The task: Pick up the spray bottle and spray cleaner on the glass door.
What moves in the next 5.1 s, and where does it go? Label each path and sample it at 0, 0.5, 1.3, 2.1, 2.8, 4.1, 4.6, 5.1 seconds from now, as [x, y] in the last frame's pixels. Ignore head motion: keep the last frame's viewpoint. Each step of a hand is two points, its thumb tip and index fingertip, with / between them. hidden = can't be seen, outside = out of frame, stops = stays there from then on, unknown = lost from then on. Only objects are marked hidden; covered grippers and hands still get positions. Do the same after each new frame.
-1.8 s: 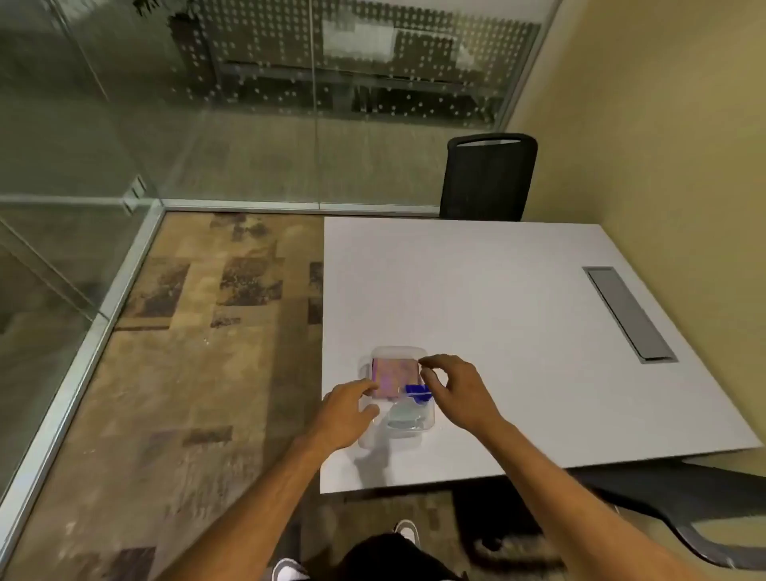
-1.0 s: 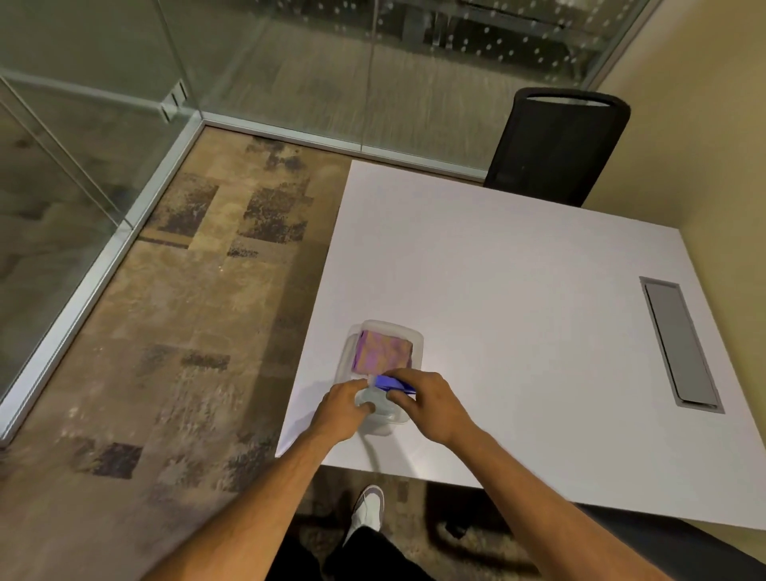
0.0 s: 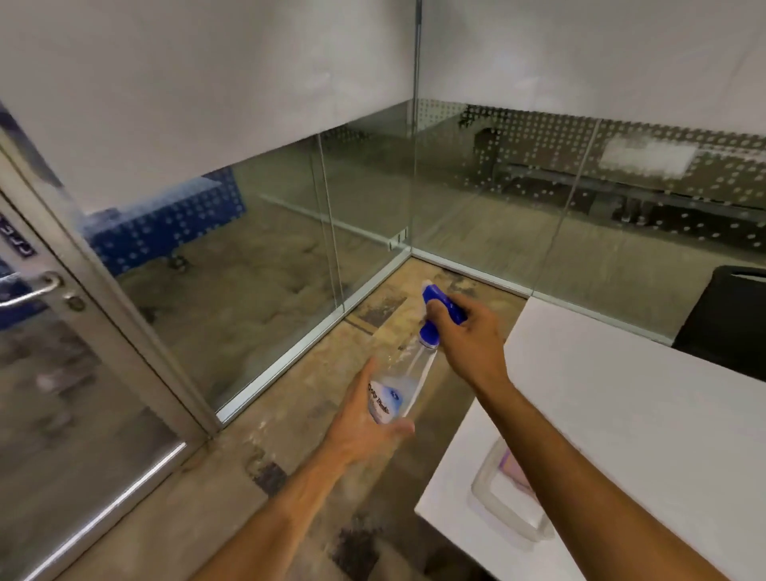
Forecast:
clear spray bottle with blue trigger: [410, 364] [175, 351] outside outside outside outside outside outside
left hand: [415, 425]/[373, 356] [185, 426]/[159, 362] outside outside outside outside outside outside
right hand: [434, 301]/[428, 308] [128, 316]/[126, 297] outside outside outside outside outside outside

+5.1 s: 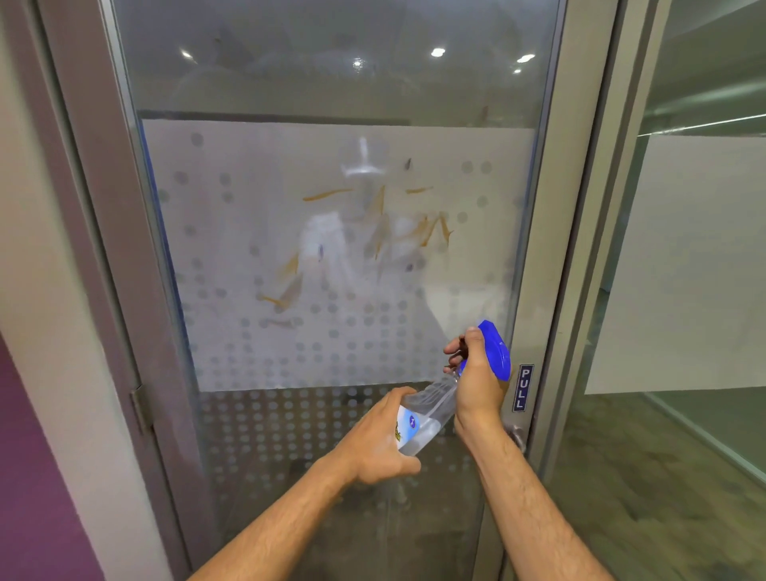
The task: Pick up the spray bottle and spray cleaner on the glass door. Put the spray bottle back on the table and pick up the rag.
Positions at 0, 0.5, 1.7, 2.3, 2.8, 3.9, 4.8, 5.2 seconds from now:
clear spray bottle with blue trigger: [443, 398] [347, 390] [317, 472] outside outside hidden hidden hidden
left hand: [417, 466]/[418, 402] [335, 461]/[334, 395] [303, 554]/[301, 461] outside outside unknown
right hand: [466, 330]/[450, 346] [356, 318]/[352, 348] [313, 453]/[324, 420] outside unknown

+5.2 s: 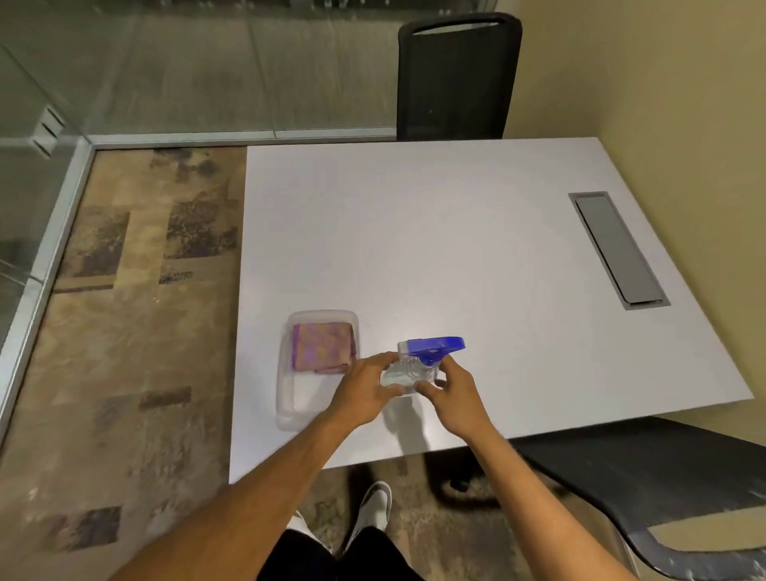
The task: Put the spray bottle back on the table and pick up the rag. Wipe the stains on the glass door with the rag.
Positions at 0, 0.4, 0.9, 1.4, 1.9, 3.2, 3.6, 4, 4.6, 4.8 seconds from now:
pink and purple rag: [322, 346] [322, 346] [322, 346] [322, 346] [324, 343] [281, 356] [206, 407] outside outside outside
left hand: [414, 385]/[408, 361] [413, 388]/[412, 362] [400, 394]/[405, 369] [355, 374]/[358, 352] [321, 358]/[301, 332] [244, 373]/[237, 334] [124, 451]/[110, 375] outside unknown
right hand: [418, 384]/[418, 360] [420, 383]/[421, 364] [417, 388]/[417, 369] [384, 401]/[380, 407] [336, 361]/[338, 339] [307, 330]/[307, 325] [188, 411]/[131, 338] outside unknown

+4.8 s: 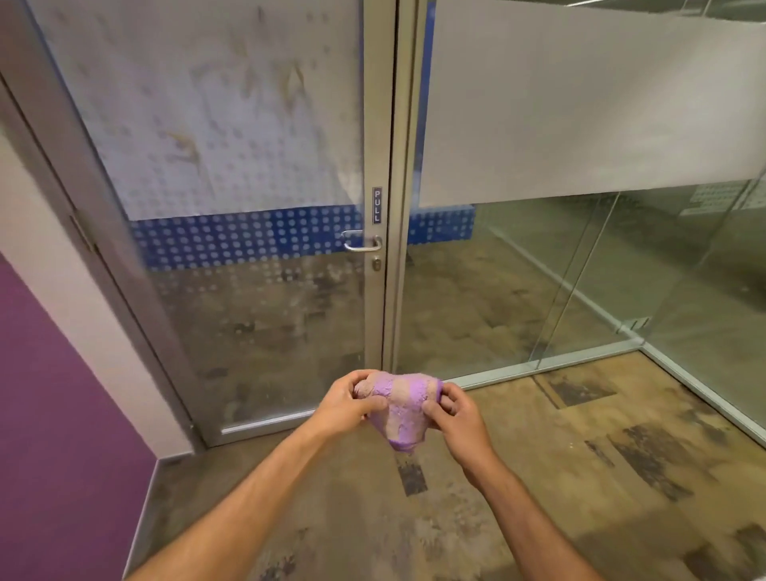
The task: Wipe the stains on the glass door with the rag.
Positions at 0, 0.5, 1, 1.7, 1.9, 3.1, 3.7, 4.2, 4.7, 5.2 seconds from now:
pink and purple rag: [403, 407] [334, 371] [313, 315] [276, 295] [261, 276] [248, 214] [286, 164] [212, 181] [211, 189] [201, 176]
left hand: [381, 408]/[380, 381] [316, 373]/[335, 343] [297, 315]/[304, 296] [270, 294]/[276, 268] [259, 275]/[259, 274] [209, 202]/[205, 198] [166, 161]/[138, 124] [168, 163]/[142, 129] [169, 164]/[143, 129] [172, 169]/[145, 131]
right hand: [423, 403]/[422, 400] [345, 366]/[343, 333] [326, 309]/[322, 299] [277, 276]/[275, 270] [266, 260]/[260, 249] [258, 207]/[258, 212] [270, 172]/[291, 162] [191, 194]/[205, 178] [198, 202]/[202, 184] [191, 192]/[189, 169]

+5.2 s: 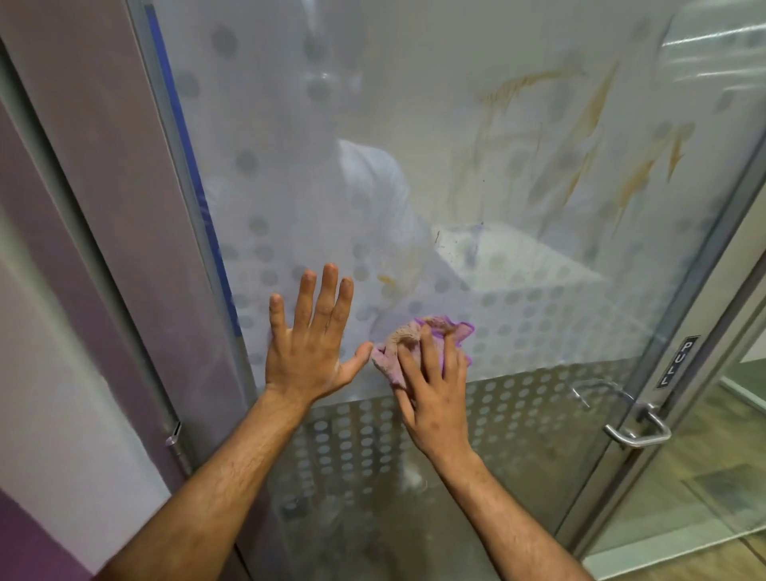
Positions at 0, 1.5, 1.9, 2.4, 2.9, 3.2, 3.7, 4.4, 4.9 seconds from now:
pink and purple rag: [419, 346] [530, 249] [429, 300] [540, 264] [452, 298] [526, 297] [643, 251] [655, 251] [677, 213]
left hand: [368, 336]/[340, 275] [391, 276]/[354, 198] [368, 263]/[356, 197] [375, 266]/[353, 198] [371, 265]/[353, 195] [382, 265]/[357, 192] [436, 277]/[405, 214] stops
right hand: [395, 376]/[400, 334] [488, 236]/[544, 230] [383, 317]/[410, 277] [501, 266]/[544, 243] [412, 323]/[431, 275] [493, 315]/[526, 276] [617, 256]/[657, 230] [626, 254]/[663, 229] [672, 229]/[669, 195]

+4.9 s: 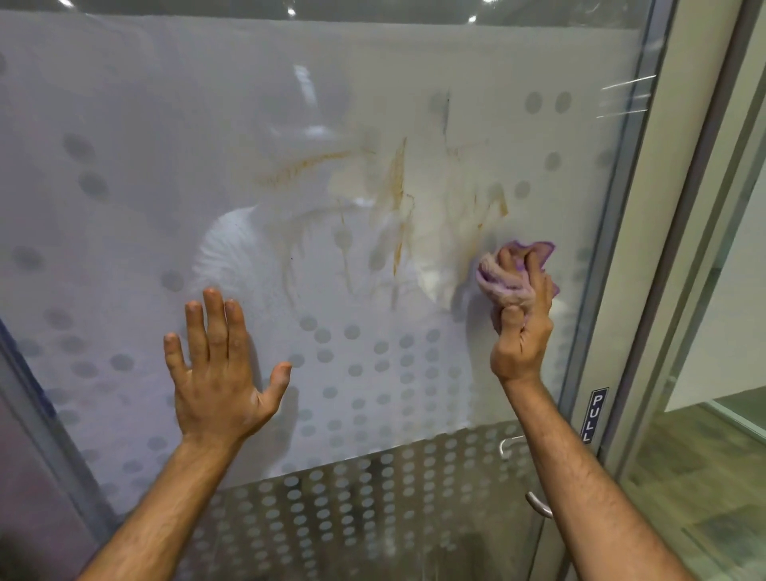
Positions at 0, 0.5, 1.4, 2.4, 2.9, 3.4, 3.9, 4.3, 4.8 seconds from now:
pink and purple rag: [515, 276] [518, 204] [493, 296] [493, 236] [382, 302] [494, 201] [464, 140] [455, 240] [410, 253]
left hand: [284, 355]/[223, 298] [283, 355]/[224, 298] [244, 293]/[171, 212] [246, 296]/[173, 216] stops
right hand: [511, 293]/[508, 257] [524, 220]/[502, 218] [463, 296]/[510, 274] [446, 248]/[501, 207] [337, 336]/[355, 273] [467, 208]/[505, 162] [430, 166]/[444, 114] [403, 248]/[451, 198] [365, 256]/[402, 197]

